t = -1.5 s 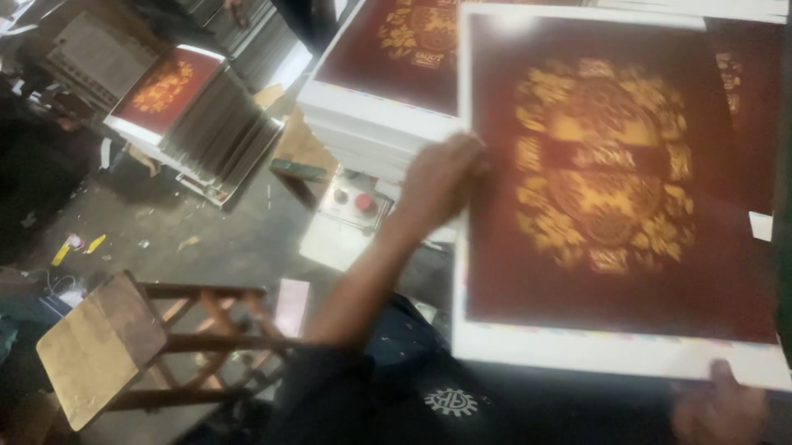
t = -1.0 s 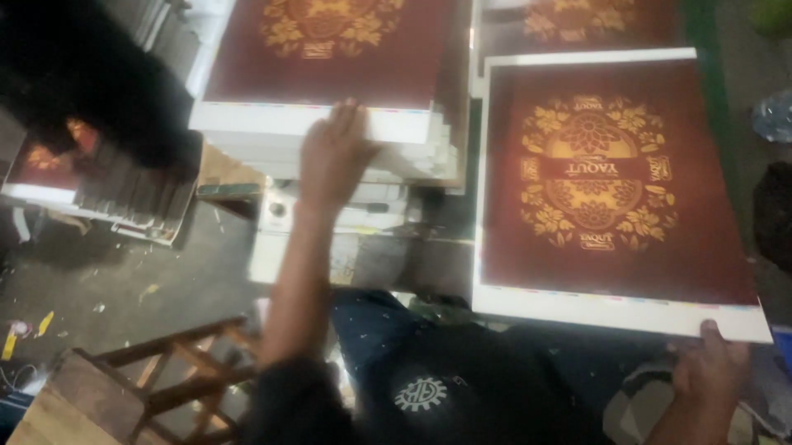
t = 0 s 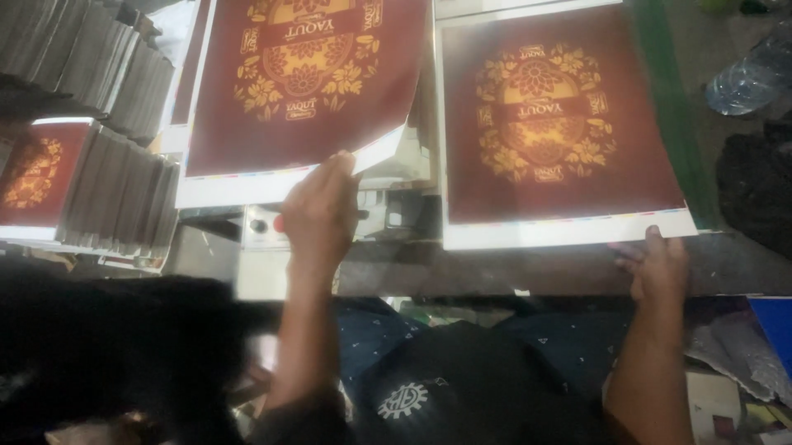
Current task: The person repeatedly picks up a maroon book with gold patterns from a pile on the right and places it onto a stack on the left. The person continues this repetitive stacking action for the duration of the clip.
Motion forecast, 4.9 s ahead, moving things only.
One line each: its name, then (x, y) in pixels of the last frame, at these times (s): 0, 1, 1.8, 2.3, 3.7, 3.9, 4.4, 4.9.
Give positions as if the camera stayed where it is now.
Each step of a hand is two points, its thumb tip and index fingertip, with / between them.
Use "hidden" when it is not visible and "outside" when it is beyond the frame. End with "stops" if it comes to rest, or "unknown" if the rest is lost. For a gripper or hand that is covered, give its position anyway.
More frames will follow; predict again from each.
maroon sheet with gold pattern: (551, 124) (599, 50) (599, 50) hidden hidden hidden hidden hidden
maroon sheet with gold pattern: (307, 56) (474, 129) (575, 172) (554, 147) (534, 19) (534, 19) (534, 19) hidden
maroon sheet with gold pattern: hidden (295, 31) (295, 31) (295, 31) (295, 31) (295, 31) (306, 47) (327, 48)
left hand: (352, 173)/(350, 160) (388, 182)/(388, 173) (312, 108)/(315, 118) (354, 166)/(350, 162) (350, 142)/(325, 107) (365, 154)/(325, 112) (323, 125)/(323, 138) (360, 166)/(359, 164)
right hand: (655, 233)/(655, 225) (607, 249)/(606, 240) (674, 289)/(678, 280) (642, 259)/(643, 259) (665, 279)/(671, 267) (677, 287)/(683, 275) (673, 298)/(676, 292) (640, 251)/(648, 247)

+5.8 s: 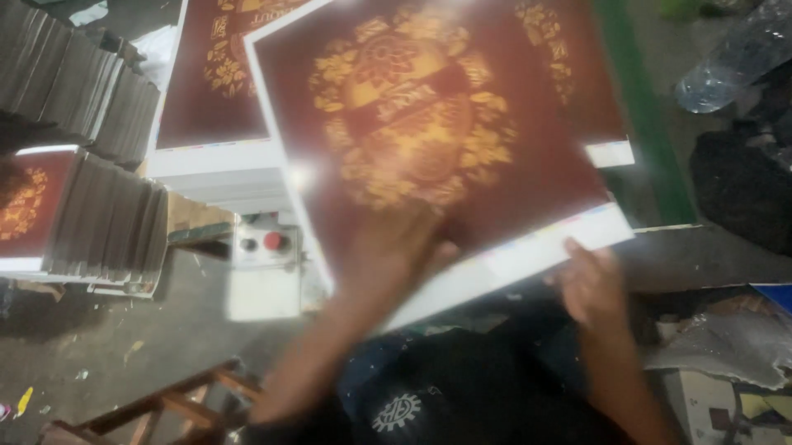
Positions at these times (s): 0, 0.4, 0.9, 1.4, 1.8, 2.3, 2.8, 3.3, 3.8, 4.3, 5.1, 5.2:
maroon sheet with gold pattern: (415, 130) (517, 159) (546, 172) (542, 169) (534, 131) (572, 68) (572, 68) (572, 68) (572, 68) hidden hidden hidden
maroon sheet with gold pattern: (217, 68) (217, 68) (258, 58) (296, 84) (290, 87) (378, 119) (456, 146) (551, 175) (553, 172) (537, 130) (556, 53) (556, 53)
maroon sheet with gold pattern: hidden hidden (219, 61) (219, 61) (219, 61) (219, 61) (219, 61) (273, 42) (277, 51) (280, 52) (381, 117) (394, 114)
left hand: (445, 247)/(433, 218) (335, 164)/(315, 120) (277, 113)/(280, 123) (339, 199)/(344, 192) (333, 200)/(339, 193) (484, 270)/(473, 250) (342, 178)/(340, 167) (321, 159)/(303, 131) (294, 131)/(297, 151) (318, 154)/(320, 154) (500, 277)/(492, 250) (480, 272)/(469, 240)
right hand: (570, 244)/(561, 244) (648, 276)/(651, 260) (667, 289)/(671, 279) (649, 290)/(650, 292) (630, 234)/(631, 227) (517, 266)/(500, 250) (615, 253)/(616, 236) (671, 290)/(676, 279) (671, 292)/(678, 281) (639, 236)/(648, 230) (514, 249)/(499, 231) (535, 243)/(521, 231)

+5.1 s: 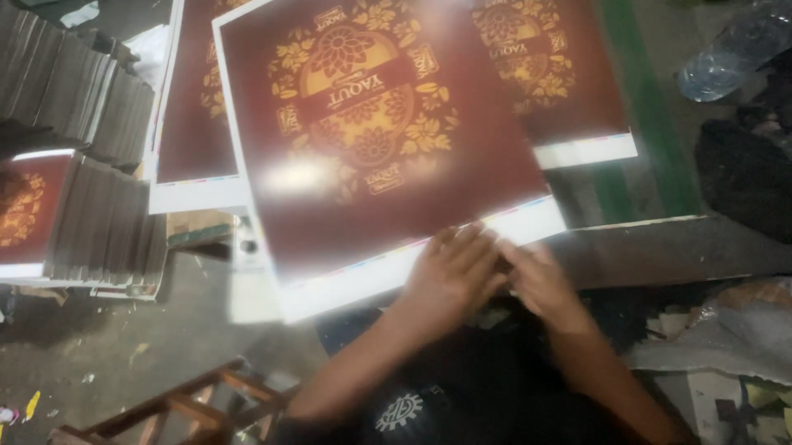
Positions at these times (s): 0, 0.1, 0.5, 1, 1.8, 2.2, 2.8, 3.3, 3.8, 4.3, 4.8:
maroon sheet with gold pattern: (369, 121) (383, 117) (475, 136) (556, 162) (532, 126) (498, 25) (498, 25) (498, 25) (498, 25) hidden hidden
maroon sheet with gold pattern: (196, 99) (196, 99) (196, 99) (267, 74) (256, 75) (309, 96) (441, 129) (552, 157) (541, 166) (522, 129) (415, 71)
maroon sheet with gold pattern: hidden hidden hidden hidden (342, 119) (342, 119) (342, 119) (264, 83) (264, 89) (260, 85) (346, 107)
left hand: (497, 274)/(489, 248) (477, 270)/(465, 239) (326, 182)/(312, 163) (314, 179)/(308, 165) (273, 179)/(277, 170) (403, 221)/(404, 206) (430, 260)/(419, 227) (319, 202)/(312, 179) (303, 196)/(308, 188) (302, 193)/(303, 180) (457, 247)/(451, 227)
right hand: (511, 245)/(496, 226) (532, 238)/(518, 226) (634, 249)/(631, 240) (677, 281)/(680, 272) (630, 239)/(632, 228) (553, 244)/(552, 226) (604, 236)/(601, 224) (673, 277)/(677, 261) (661, 279)/(667, 265) (630, 232)/(635, 221) (520, 251)/(510, 231)

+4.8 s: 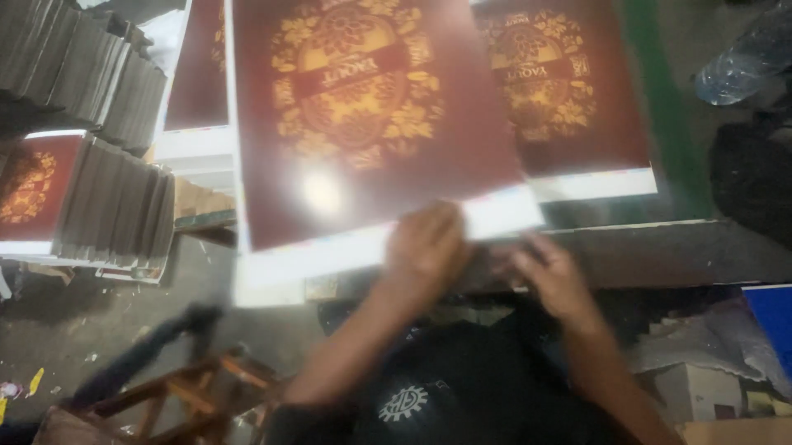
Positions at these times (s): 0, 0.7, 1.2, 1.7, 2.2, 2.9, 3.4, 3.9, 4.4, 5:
maroon sheet with gold pattern: (361, 96) (501, 134) (565, 191) (540, 188) outside outside outside outside outside hidden
maroon sheet with gold pattern: (200, 56) (200, 56) (252, 56) (225, 44) (242, 88) (458, 166) (558, 161) (559, 166) (544, 155) (651, 119)
maroon sheet with gold pattern: hidden hidden hidden hidden hidden (253, 19) (253, 19) (264, 12) (257, 59) (343, 215)
left hand: (464, 242)/(459, 221) (333, 169)/(317, 142) (334, 139)/(315, 122) (300, 133)/(305, 136) (304, 176)/(305, 174) (435, 270)/(426, 233) (362, 155)/(319, 108) (312, 101)/(316, 104) (334, 161)/(331, 166) (392, 256)/(391, 246)
right hand: (525, 251)/(517, 230) (636, 259)/(636, 248) (704, 308)/(710, 293) (668, 274)/(670, 264) (636, 251)/(647, 239) (585, 253)/(581, 242) (692, 278)/(698, 264) (680, 280)/(691, 272) (663, 248)/(667, 242) (580, 250)/(579, 226)

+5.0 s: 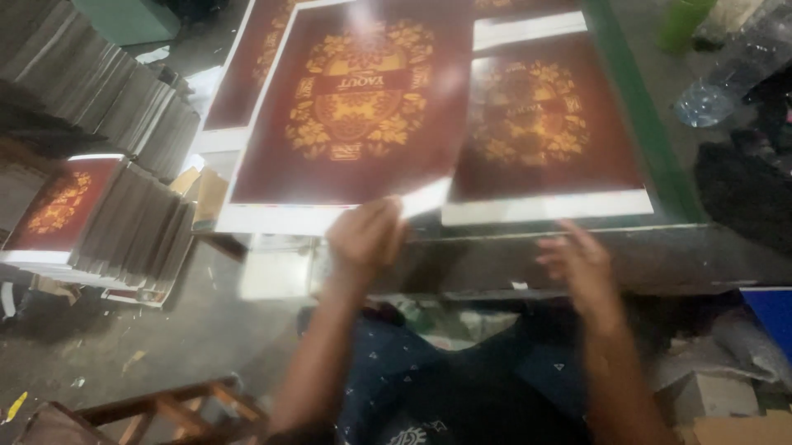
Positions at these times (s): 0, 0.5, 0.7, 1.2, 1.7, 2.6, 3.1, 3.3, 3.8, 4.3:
maroon sheet with gold pattern: (356, 101) (417, 108) (436, 116) (560, 172) (547, 180) (552, 58) stops
maroon sheet with gold pattern: (245, 62) (245, 62) (245, 62) (245, 62) (292, 69) (335, 40) (450, 51) (463, 63) (547, 122) (558, 164)
left hand: (391, 211)/(391, 201) (485, 262)/(480, 245) (463, 242)/(459, 223) (375, 152)/(339, 116) (357, 134)/(341, 137) (355, 151)/(356, 143) (495, 201)/(492, 186) (518, 228)/(514, 209) (463, 168)/(455, 133) (418, 131)/(395, 98)
right hand: (562, 240)/(561, 222) (493, 240)/(480, 239) (538, 243)/(534, 235) (679, 289)/(688, 278) (665, 274)/(667, 267) (590, 225)/(591, 215) (487, 206)/(473, 206) (519, 209)/(507, 207) (663, 259)/(660, 242) (663, 280)/(675, 263)

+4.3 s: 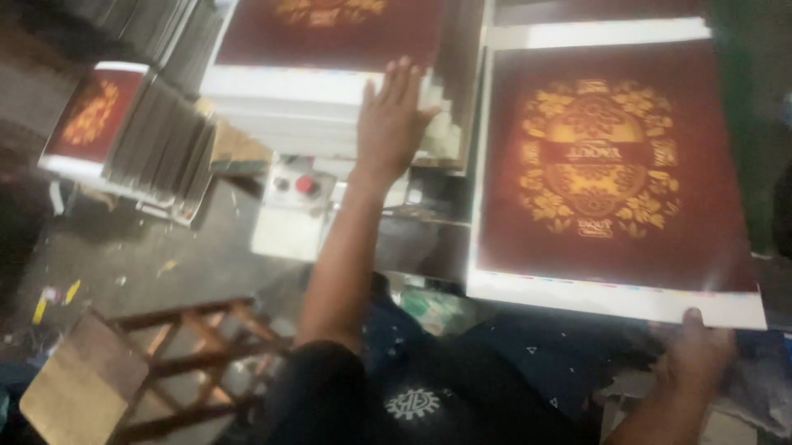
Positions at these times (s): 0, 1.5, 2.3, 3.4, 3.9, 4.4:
maroon sheet with gold pattern: (603, 163) (620, 11) hidden hidden hidden hidden
maroon sheet with gold pattern: (328, 22) (397, 22) (573, 83) (564, 83) (580, 6) outside
wooden stool with green edge: (239, 148) (239, 148) (231, 154) (217, 145) (224, 121) (239, 67)
left hand: (439, 109)/(415, 63) (417, 240)/(411, 204) (220, 199)/(241, 206) (248, 160)/(255, 168) unknown
right hand: (692, 314)/(712, 296) (562, 185)/(569, 149) (688, 260)/(698, 262) (677, 199)/(685, 213) (707, 105)/(699, 120) outside/(688, 2)

